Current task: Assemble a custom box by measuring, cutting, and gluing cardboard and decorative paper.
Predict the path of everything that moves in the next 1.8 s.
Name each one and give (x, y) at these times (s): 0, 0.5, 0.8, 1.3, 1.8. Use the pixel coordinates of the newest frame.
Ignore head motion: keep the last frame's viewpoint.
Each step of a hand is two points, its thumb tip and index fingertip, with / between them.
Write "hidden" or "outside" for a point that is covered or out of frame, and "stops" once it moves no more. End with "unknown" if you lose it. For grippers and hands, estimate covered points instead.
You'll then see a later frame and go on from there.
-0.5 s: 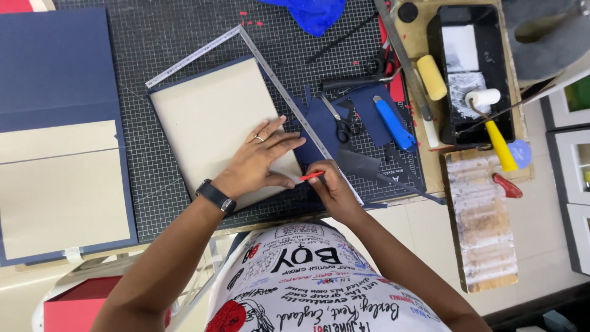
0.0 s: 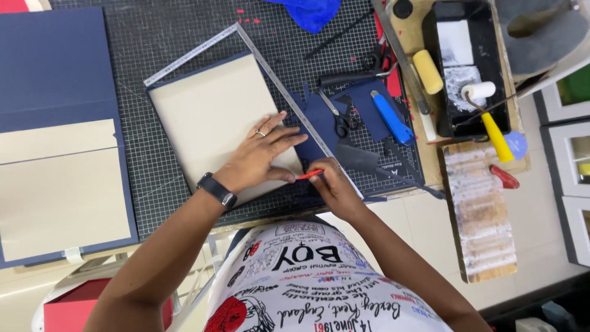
small red plastic scraper: (311, 174) (341, 160) (322, 165) (304, 172) (319, 149)
left hand: (298, 185)/(305, 137) (294, 183)/(308, 173) (290, 179)/(306, 176) (276, 164)/(284, 158) (247, 100)/(257, 73)
right hand: (312, 177)/(308, 172) (336, 163)/(339, 156) (330, 171)/(320, 151) (321, 171)/(300, 165) (324, 156)/(316, 136)

